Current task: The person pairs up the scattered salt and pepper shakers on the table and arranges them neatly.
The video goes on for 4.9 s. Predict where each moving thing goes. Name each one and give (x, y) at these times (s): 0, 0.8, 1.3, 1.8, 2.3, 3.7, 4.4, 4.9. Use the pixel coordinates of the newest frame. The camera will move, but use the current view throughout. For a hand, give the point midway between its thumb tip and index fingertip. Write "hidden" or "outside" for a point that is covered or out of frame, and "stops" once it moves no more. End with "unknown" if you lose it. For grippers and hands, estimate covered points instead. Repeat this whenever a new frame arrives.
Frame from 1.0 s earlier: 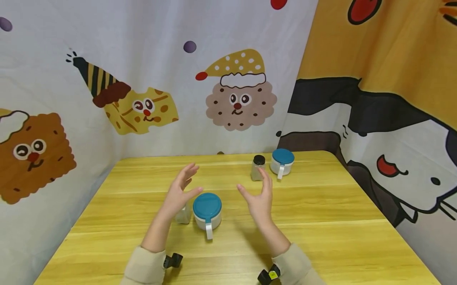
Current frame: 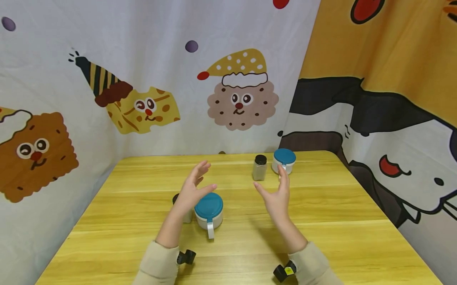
left hand: (212, 172) (226, 171) (231, 170) (239, 170) (247, 168) (259, 163) (260, 159) (259, 158)
right hand: (268, 173) (277, 171) (284, 170) (286, 171) (291, 170) (294, 163) (296, 160) (294, 158)

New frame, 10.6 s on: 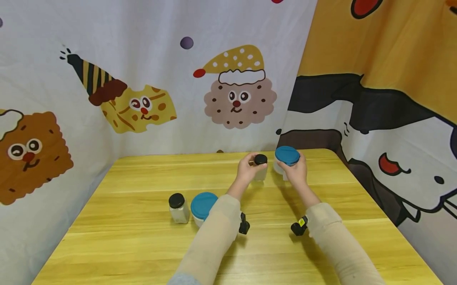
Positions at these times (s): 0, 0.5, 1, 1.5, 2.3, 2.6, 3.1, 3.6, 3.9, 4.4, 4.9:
small glass shaker with black cap: (260, 167) (262, 168) (263, 170) (263, 171) (265, 176) (265, 178) (264, 181) (264, 185) (264, 187) (265, 191) (266, 195)
white seasoning pot with blue lid: (286, 160) (288, 162) (291, 166) (294, 168) (295, 172) (297, 175) (297, 179) (298, 183) (297, 185) (297, 188) (297, 191)
left hand: (265, 159) (267, 160) (269, 162) (268, 164) (270, 168) (270, 169) (269, 173) (269, 177) (269, 180) (270, 183) (272, 188)
right hand: (290, 156) (291, 158) (295, 161) (298, 164) (300, 170) (302, 173) (302, 177) (303, 180) (302, 183) (302, 186) (302, 188)

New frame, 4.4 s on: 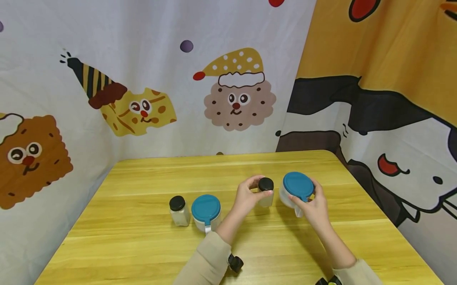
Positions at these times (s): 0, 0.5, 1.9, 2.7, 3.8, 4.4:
small glass shaker with black cap: (266, 192) (267, 196) (269, 203) stops
white seasoning pot with blue lid: (297, 189) (298, 192) (296, 200) (297, 203) (296, 205) (295, 206)
left hand: (271, 185) (272, 189) (275, 196) stops
right hand: (302, 187) (303, 189) (301, 197) (302, 201) stops

